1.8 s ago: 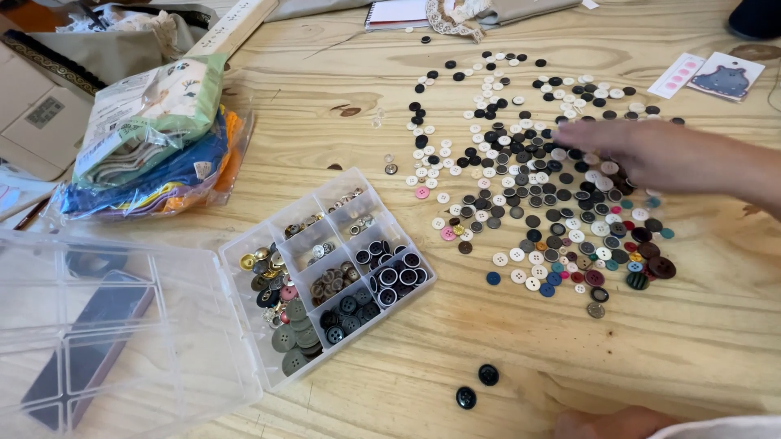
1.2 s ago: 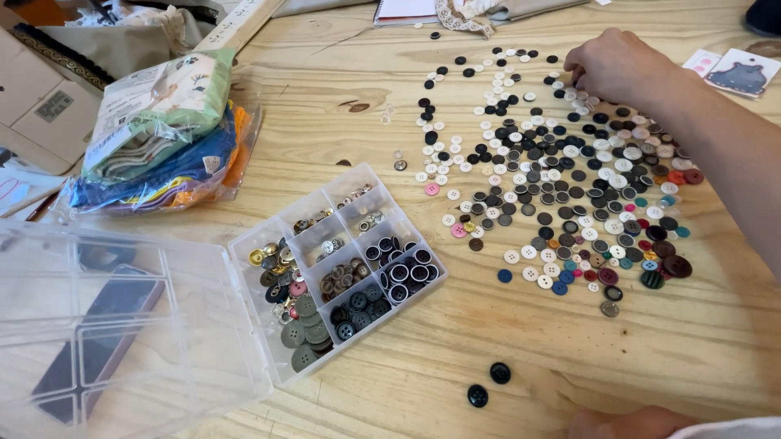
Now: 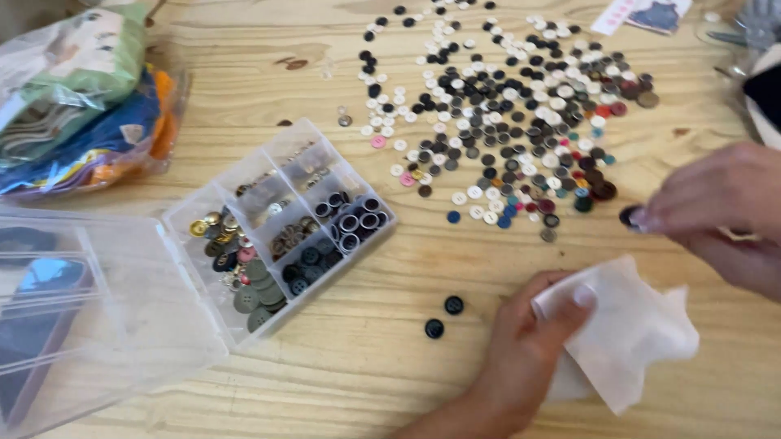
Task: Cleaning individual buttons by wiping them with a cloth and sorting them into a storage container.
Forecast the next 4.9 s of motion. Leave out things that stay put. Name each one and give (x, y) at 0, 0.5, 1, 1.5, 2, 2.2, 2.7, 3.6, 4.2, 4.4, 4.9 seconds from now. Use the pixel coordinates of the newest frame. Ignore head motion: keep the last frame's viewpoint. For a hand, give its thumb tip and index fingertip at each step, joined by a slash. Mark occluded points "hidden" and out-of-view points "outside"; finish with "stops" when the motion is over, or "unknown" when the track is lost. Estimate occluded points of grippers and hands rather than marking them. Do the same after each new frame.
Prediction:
white cloth: (622, 332) (621, 364) (624, 381) (618, 363) (598, 321) (595, 317) (592, 329) (605, 325) (600, 320) (609, 332) (615, 347)
black button: (631, 217) (657, 346) hidden hidden hidden hidden hidden hidden hidden hidden hidden
left hand: (593, 303)/(595, 292) (615, 363)/(633, 319) (626, 341)/(624, 330) (605, 329)/(606, 316) (580, 326)/(598, 320) (563, 321)/(592, 324) (583, 305)/(589, 307) (569, 305)/(593, 301) (594, 317)/(597, 306) (590, 321)/(585, 333) (600, 337)/(620, 334)
right hand: (647, 218)/(637, 211) (718, 408)/(665, 370) (711, 396)/(682, 381) (695, 371)/(686, 364) (661, 367)/(652, 352) (650, 364)/(642, 351) (655, 359)/(634, 348) (660, 356)/(649, 346) (670, 333)/(648, 336) (664, 338)/(639, 333) (666, 350)/(650, 341)

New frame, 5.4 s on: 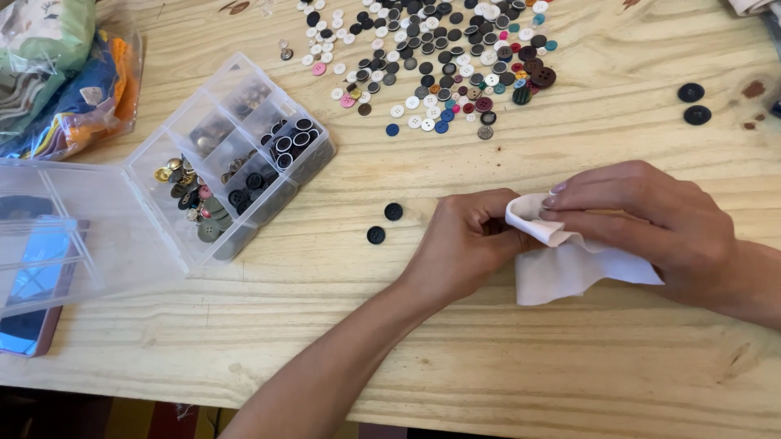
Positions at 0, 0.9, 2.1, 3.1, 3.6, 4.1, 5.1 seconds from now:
white cloth: (561, 254) (564, 256) (556, 258) (559, 256) (576, 240) (598, 265) (587, 243)
black button: hidden hidden hidden hidden (635, 104) (646, 100) (650, 96)
left hand: (550, 235)/(549, 231) (552, 240)/(555, 233) (543, 240)/(547, 238) (550, 234)/(536, 245) (540, 232)/(540, 232) (549, 246)/(574, 244) (497, 171)/(554, 196)
right hand: (589, 226)/(558, 214) (592, 246)/(560, 221) (590, 246)/(566, 228) (584, 243)/(565, 227) (632, 117)/(614, 104) (660, 90)/(640, 87) (623, 182)/(596, 152)

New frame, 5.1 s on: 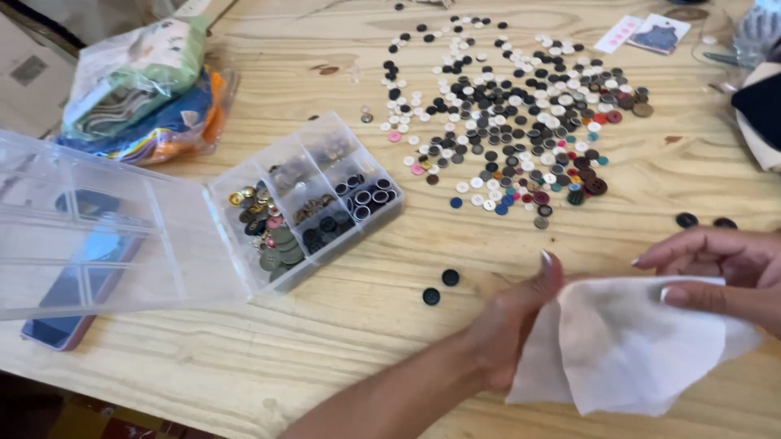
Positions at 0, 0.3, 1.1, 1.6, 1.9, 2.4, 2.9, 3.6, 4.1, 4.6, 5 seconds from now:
white cloth: (635, 341) (639, 338) (622, 316) (605, 322) (610, 324) (605, 365) (624, 417) (608, 379) (608, 385) (614, 399) (607, 399)
black button: (427, 38) (427, 38) (427, 38) (430, 43) (468, 97) (659, 368) hidden hidden hidden hidden hidden
left hand: (561, 260)/(612, 293) (606, 338)/(627, 301) (605, 332)/(639, 306) (600, 321)/(623, 301) (582, 280)/(622, 278) (592, 331)/(621, 298) (647, 390)/(661, 373) (622, 337)/(625, 335) (623, 351)/(627, 340) (614, 352)/(631, 360) (636, 373)/(617, 359)
right hand: (667, 291)/(643, 258) (611, 221)/(591, 201) (482, 56)/(467, 45) (440, 46)/(434, 51) (452, 42)/(446, 47) (691, 408)/(676, 381) (728, 438)/(680, 406) (701, 381)/(690, 389) (700, 382)/(680, 369) (675, 389)/(686, 336) (689, 395)/(683, 341)

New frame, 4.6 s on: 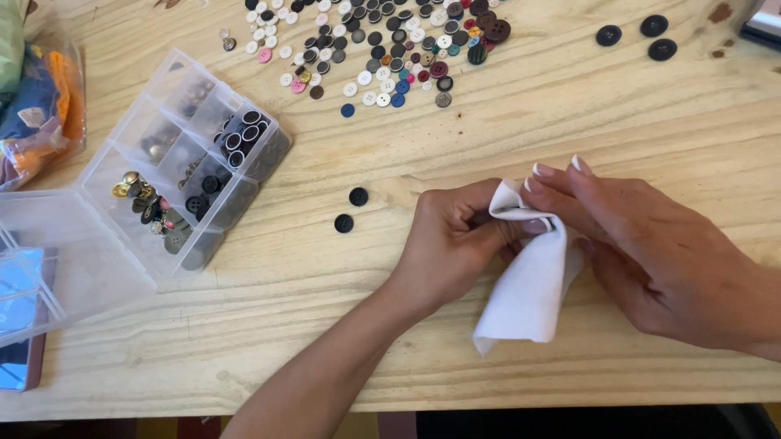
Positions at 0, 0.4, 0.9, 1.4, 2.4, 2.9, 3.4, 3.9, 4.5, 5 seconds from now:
white cloth: (528, 271) (521, 273) (542, 271) (540, 274) (542, 286) (544, 290) (545, 295) (539, 294) (531, 290) (529, 289)
left hand: (524, 221)/(537, 225) (547, 237)/(525, 229) (564, 229)/(571, 206) (562, 229)/(570, 211) (575, 248)/(579, 225) (581, 261)/(583, 236) (580, 265)/(582, 245) (578, 262)/(582, 243) (565, 249)/(568, 237) (565, 253)/(569, 235)
right hand: (589, 240)/(571, 182) (604, 241)/(569, 188) (585, 236)/(581, 213) (571, 249)/(579, 220) (623, 216)/(583, 225) (622, 244)/(579, 235) (592, 244)/(572, 221) (583, 268)/(568, 238) (599, 229)/(550, 230) (598, 235)/(554, 227)

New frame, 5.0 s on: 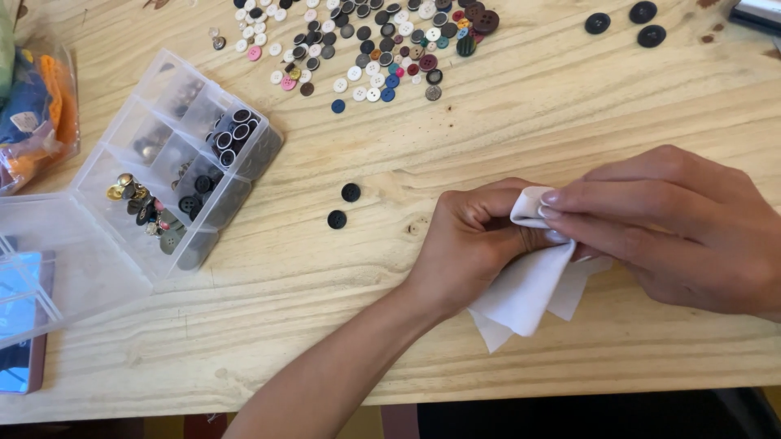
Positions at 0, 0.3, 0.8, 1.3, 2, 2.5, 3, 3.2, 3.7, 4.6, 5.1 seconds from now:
white cloth: (531, 273) (536, 275) (538, 273) (546, 274) (542, 278) (575, 290) (555, 278) (554, 275) (555, 270) (505, 228) (538, 301)
black button: hidden hidden hidden hidden hidden hidden hidden hidden (574, 171) (581, 53) (581, 53)
left hand: (566, 236)/(570, 218) (571, 243)/(577, 223) (572, 242)/(576, 220) (578, 239)/(578, 229) (572, 243)/(578, 228) (587, 232)/(591, 222) (560, 221)/(564, 221) (557, 223)/(553, 219) (540, 211)/(546, 223) (500, 173)/(453, 78) (518, 198)/(521, 145)
right hand: (600, 215)/(554, 209) (603, 225)/(561, 220) (598, 213)/(563, 216) (602, 229)/(577, 210) (593, 230)/(568, 216) (602, 218)/(586, 199) (592, 200)/(572, 202) (590, 209)/(570, 205) (604, 172)/(578, 161) (529, 157)/(525, 162) (580, 116)/(550, 79)

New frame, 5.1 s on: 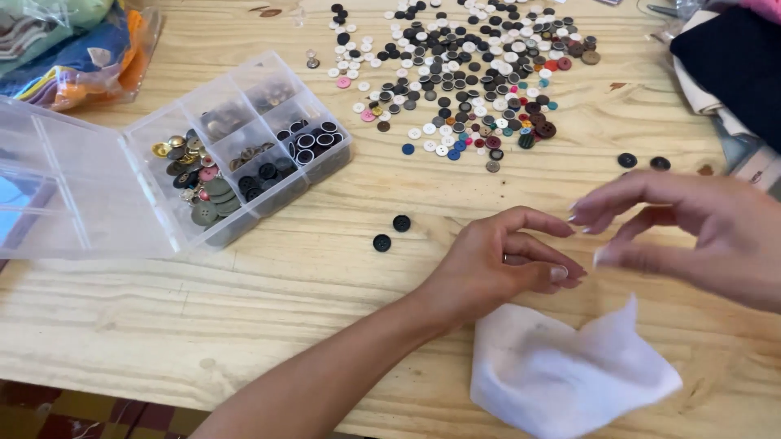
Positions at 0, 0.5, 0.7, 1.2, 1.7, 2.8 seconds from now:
white cloth: (567, 370) (548, 399) (621, 433) (612, 258) (596, 292) hidden
left hand: (572, 274)/(574, 233) (568, 301)/(588, 284) (583, 269)/(588, 266) (567, 300)/(589, 219) (601, 314)/(595, 293) unknown
right hand: (622, 225)/(602, 191) (624, 428)/(592, 411) (678, 389)/(638, 390) (629, 208)/(617, 200) (608, 254)/(608, 254) outside

